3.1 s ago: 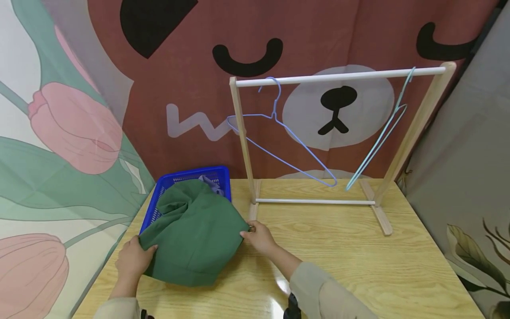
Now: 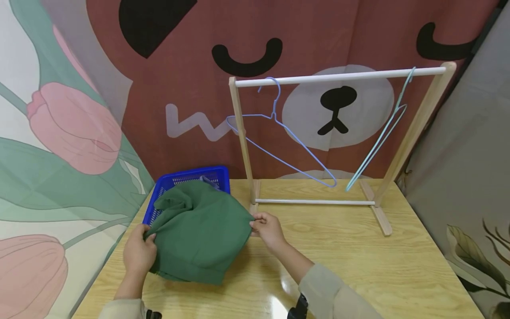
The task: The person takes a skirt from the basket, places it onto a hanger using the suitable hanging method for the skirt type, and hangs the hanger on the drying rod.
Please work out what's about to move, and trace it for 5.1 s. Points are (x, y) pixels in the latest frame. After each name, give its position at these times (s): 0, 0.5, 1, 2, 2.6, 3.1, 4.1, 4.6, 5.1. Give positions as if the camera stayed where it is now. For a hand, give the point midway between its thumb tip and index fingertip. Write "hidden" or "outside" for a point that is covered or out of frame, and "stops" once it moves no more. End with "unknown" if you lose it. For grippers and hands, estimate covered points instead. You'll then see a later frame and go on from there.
green skirt: (199, 231) (202, 231) (206, 230) (213, 230) (218, 230) (223, 230) (230, 229) stops
left hand: (153, 232) (155, 231) (158, 229) (165, 227) (170, 225) (175, 224) (182, 225) (186, 227) (189, 227)
right hand: (252, 221) (256, 222) (261, 221) (271, 219) (277, 216) (283, 215) (290, 214) (292, 215) (295, 215)

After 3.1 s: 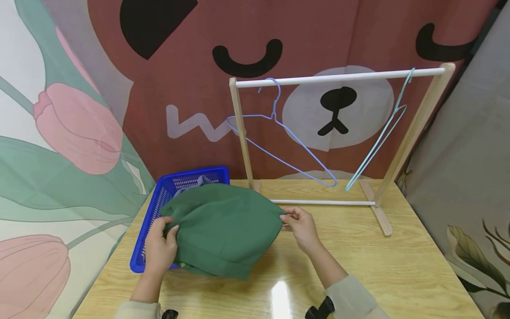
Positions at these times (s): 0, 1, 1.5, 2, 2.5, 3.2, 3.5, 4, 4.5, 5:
green skirt: (223, 229) (230, 229) (232, 229) (234, 230) (235, 230) (240, 230) (241, 229) (243, 231) (248, 232) (252, 232)
left hand: (176, 224) (183, 225) (187, 226) (189, 226) (191, 227) (197, 228) (200, 227) (203, 230) (210, 230) (217, 231)
right hand: (283, 215) (290, 214) (292, 215) (295, 215) (297, 216) (302, 215) (304, 215) (306, 217) (311, 220) (315, 219)

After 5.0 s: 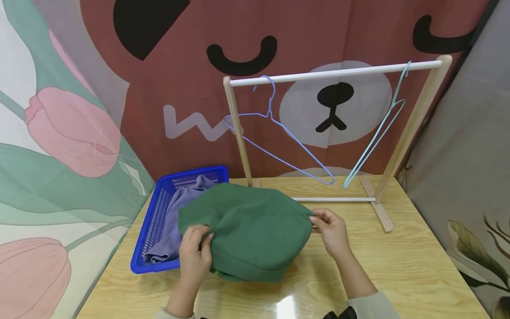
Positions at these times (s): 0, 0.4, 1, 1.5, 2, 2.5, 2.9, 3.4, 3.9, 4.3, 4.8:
green skirt: (249, 231) (251, 232) (253, 232) (256, 233) (258, 233) (261, 233) (263, 234) (265, 234) (267, 235) (268, 235) (271, 237)
left hand: (213, 231) (215, 233) (220, 236) (227, 237) (229, 238) unknown
right hand: (313, 216) (315, 217) (319, 217) (322, 218) (323, 219) (328, 219) (328, 218) (333, 219) (336, 220) (335, 220) (340, 221)

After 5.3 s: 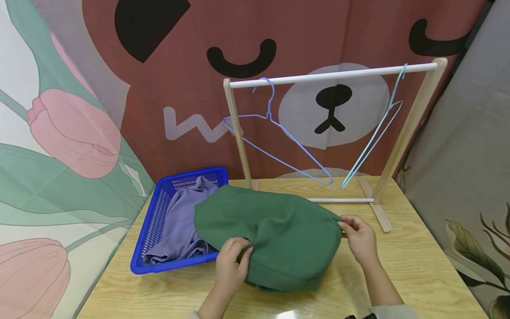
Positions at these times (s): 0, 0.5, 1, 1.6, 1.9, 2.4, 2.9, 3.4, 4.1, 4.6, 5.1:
green skirt: (273, 237) (276, 238) (278, 240) (279, 242) (280, 243) (281, 243) (281, 245) (280, 247) stops
left hand: (254, 248) (259, 252) (263, 256) (267, 261) (269, 262) (271, 265) (272, 267) (272, 267) (272, 269) (271, 271) (266, 270)
right hand: (343, 222) (347, 222) (349, 224) (347, 226) (345, 228) (344, 230) (342, 230) (341, 232) (340, 245) (337, 268) (341, 281)

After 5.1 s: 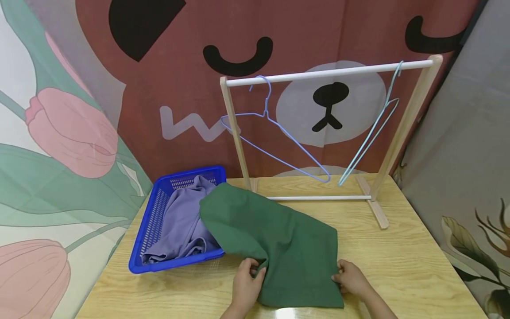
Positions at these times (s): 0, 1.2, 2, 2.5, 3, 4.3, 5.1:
left hand: (264, 268) (247, 251) (231, 239) (218, 230) (219, 230) (228, 235) (238, 241)
right hand: (339, 277) (340, 291) (341, 292) (340, 293) (342, 292) (356, 278) (363, 265)

